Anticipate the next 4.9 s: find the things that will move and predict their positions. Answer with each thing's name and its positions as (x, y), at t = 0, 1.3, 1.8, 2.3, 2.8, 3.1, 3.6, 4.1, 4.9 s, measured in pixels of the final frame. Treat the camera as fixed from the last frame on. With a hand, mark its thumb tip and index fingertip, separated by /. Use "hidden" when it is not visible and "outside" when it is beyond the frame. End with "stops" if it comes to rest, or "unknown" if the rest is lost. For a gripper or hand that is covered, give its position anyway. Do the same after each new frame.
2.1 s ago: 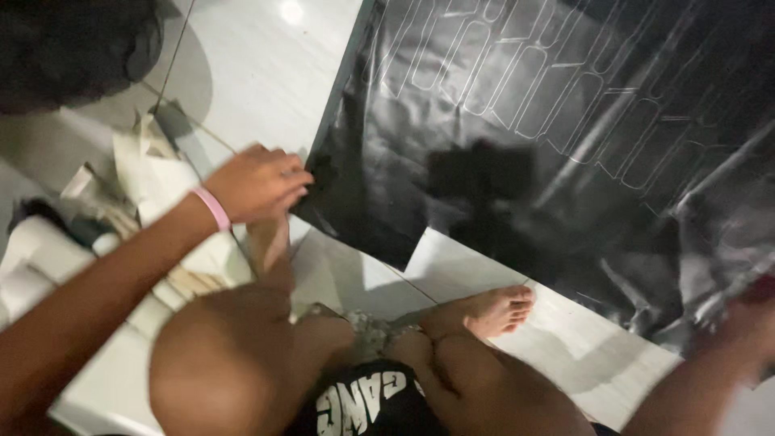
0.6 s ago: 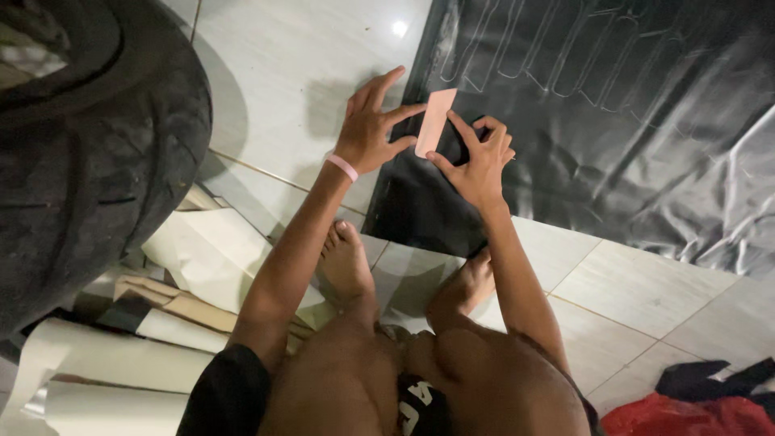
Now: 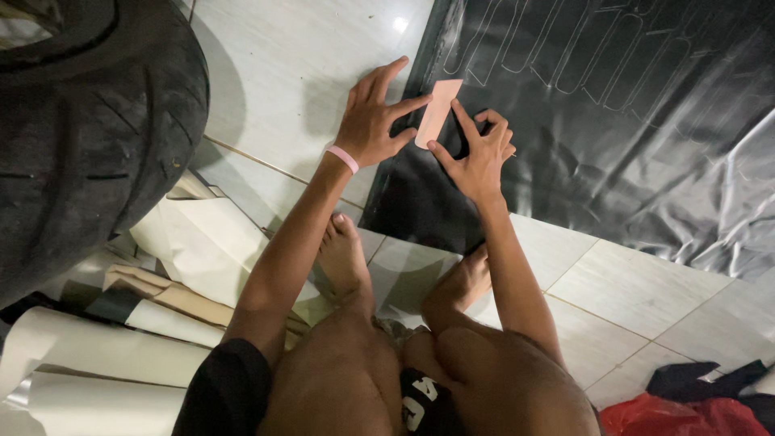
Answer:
pink card template: (438, 114) (440, 111) (430, 115) (410, 100) (412, 104) (411, 104) (412, 104) (419, 106) (446, 144)
thin black pen: hidden (425, 136) (442, 76) (448, 75) (395, 149) (398, 142) (422, 144) (416, 152) (469, 151)
left hand: (413, 132)/(430, 101) (429, 141)/(451, 115) (423, 138)/(439, 111) (409, 116)/(416, 102) (397, 131)/(413, 107) (397, 132)/(412, 108) (399, 131)/(413, 108) (406, 121)/(417, 106) (429, 162)/(439, 151)
right hand: (426, 149)/(456, 105) (442, 141)/(433, 137) (464, 91)/(450, 80) (460, 96)/(453, 79) (408, 168)/(398, 158) (405, 161)/(401, 152) (427, 153)/(422, 141) (435, 169)/(418, 152) (471, 161)/(476, 148)

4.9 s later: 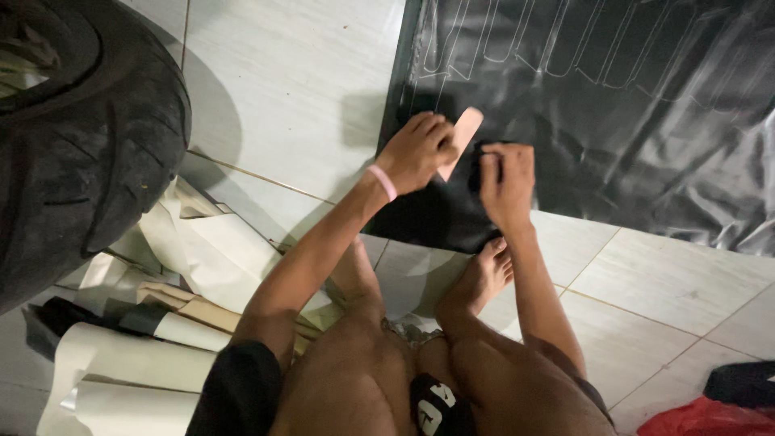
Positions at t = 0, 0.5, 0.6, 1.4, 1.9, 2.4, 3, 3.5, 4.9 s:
pink card template: (458, 143) (450, 120) stops
thin black pen: (482, 148) hidden hidden hidden hidden hidden hidden hidden (457, 166)
left hand: (442, 163)/(451, 152) (422, 128)/(434, 112) (421, 128)/(436, 112) (434, 134)/(435, 114) (437, 138)/(431, 124) (437, 136)/(435, 124) (441, 138)/(465, 114) (441, 139)/(464, 117) (441, 123)/(441, 120)
right hand: (485, 158)/(489, 145) (445, 162)/(463, 129) (445, 161)/(462, 127) (445, 158)/(463, 125) (451, 161)/(466, 123) (448, 162)/(463, 125) (472, 138)/(452, 132) (470, 118)/(459, 114) (479, 182)/(472, 178)

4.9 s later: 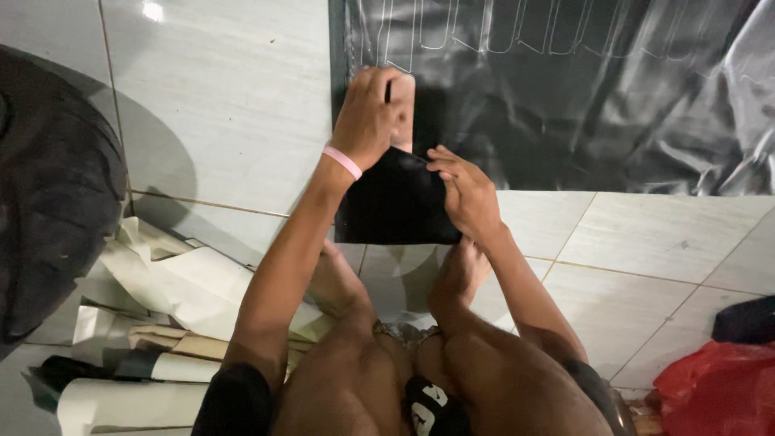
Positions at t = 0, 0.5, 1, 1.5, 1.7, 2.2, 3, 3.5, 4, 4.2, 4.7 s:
pink card template: (402, 113) (436, 99) (433, 96) (436, 92) (436, 92) (438, 81) (436, 91) stops
thin black pen: (419, 157) hidden hidden hidden hidden hidden (434, 53) (463, 53) (437, 129) (445, 130) (464, 116)
left hand: (397, 116)/(397, 113) (421, 133)/(413, 124) (394, 115)/(414, 101) (394, 113)/(420, 94) (395, 113)/(421, 94) (435, 108)/(437, 90) (429, 114)/(446, 86) (438, 108)/(439, 97) (429, 105)/(433, 95) (428, 106)/(433, 95) (433, 95)/(435, 82)
right hand: (444, 170)/(436, 167) (466, 133)/(472, 106) (431, 135)/(450, 87) (432, 133)/(451, 86) (432, 133)/(451, 85) (473, 96)/(485, 71) (453, 67)/(445, 64) (489, 66)/(478, 63) (463, 140)/(450, 133) (465, 140)/(452, 136) (491, 128)/(479, 124)

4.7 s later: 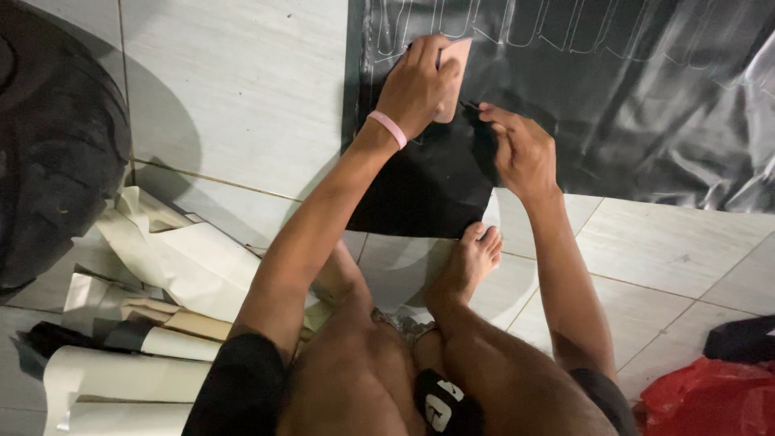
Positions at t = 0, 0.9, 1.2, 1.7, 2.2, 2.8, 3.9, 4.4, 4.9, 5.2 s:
pink card template: (452, 80) (478, 87) (477, 85) (480, 86) (480, 82) (479, 80) (495, 82) (506, 91) stops
thin black pen: (476, 108) hidden hidden hidden (474, 109) (494, 52) (515, 127) hidden hidden hidden
left hand: (446, 85)/(449, 71) (448, 106)/(465, 81) (448, 106)/(465, 79) (475, 104)/(475, 81) (472, 112)/(491, 94) (480, 109)/(485, 86) (496, 73)/(495, 62) (483, 107)/(488, 91) (471, 104)/(492, 82) (469, 105)/(491, 83)
right hand: (503, 123)/(492, 117) (477, 134)/(490, 105) (476, 132)/(489, 105) (493, 120)/(510, 96) (491, 109)/(485, 106) (521, 63)/(506, 53) (545, 137)/(532, 133) (494, 139)/(519, 105) (488, 137)/(514, 105) (487, 135)/(513, 105)

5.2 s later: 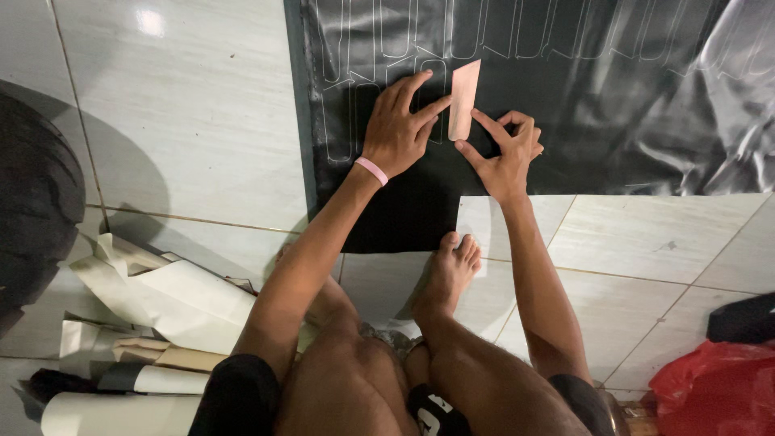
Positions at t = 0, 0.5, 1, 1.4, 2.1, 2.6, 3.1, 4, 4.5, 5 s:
pink card template: (463, 101) (463, 92) (465, 98) (462, 101) (462, 101) (457, 102) (492, 105) (487, 101) stops
thin black pen: hidden hidden (460, 131) (466, 66) (470, 157) (493, 132) hidden hidden hidden hidden
left hand: (431, 120)/(449, 97) (462, 120)/(463, 97) (461, 133)/(471, 119) (462, 130)/(471, 107) (451, 117)/(453, 113) (453, 114)/(455, 99) (478, 146)/(477, 121) (460, 121)/(476, 100) (481, 124)/(491, 107) (485, 125)/(499, 113)
right hand: (454, 147)/(475, 116) (468, 137)/(488, 107) (472, 130)/(467, 126) (491, 69)/(478, 67) (487, 164)/(475, 156) (520, 146)/(510, 142) (490, 151)/(511, 117) (487, 149)/(501, 120) (556, 103)/(552, 91) (512, 111)/(505, 108)

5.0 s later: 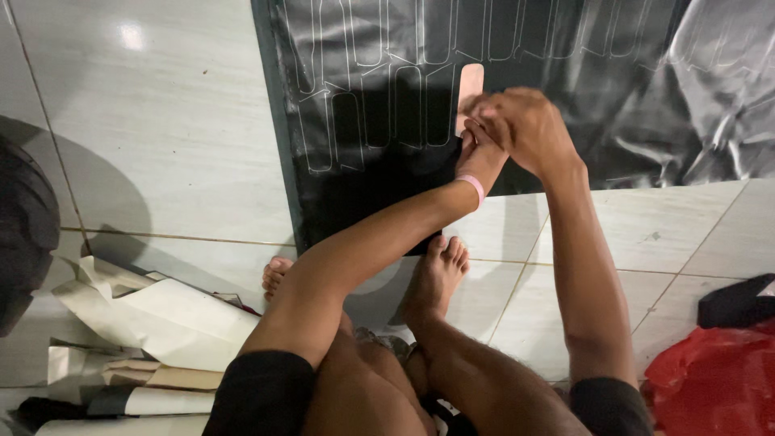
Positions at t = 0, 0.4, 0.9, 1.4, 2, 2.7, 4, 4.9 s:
pink card template: (469, 99) (467, 97) (467, 102) (466, 103) (385, 93) (355, 121) (442, 161) (429, 160)
thin black pen: hidden (477, 73) (494, 90) (483, 151) hidden hidden hidden hidden
black leather sheet with traced outlines: (511, 68) (511, 68) (511, 68) (511, 68) (511, 68) (511, 68) (487, 74) (463, 111)
left hand: (468, 126)/(481, 114) (473, 128)/(475, 112) (464, 121)/(466, 117) (464, 119)/(478, 116) (392, 146)/(396, 116) (351, 143)/(345, 111) (227, 235)/(210, 185) (389, 175)/(386, 164)
right hand: (492, 111)/(484, 109) (503, 81)/(491, 74) (517, 108)/(503, 99) (508, 159)/(496, 154) (486, 211)/(498, 189) (490, 203)/(494, 188) (644, 190)/(660, 175) (438, 194)/(446, 160)

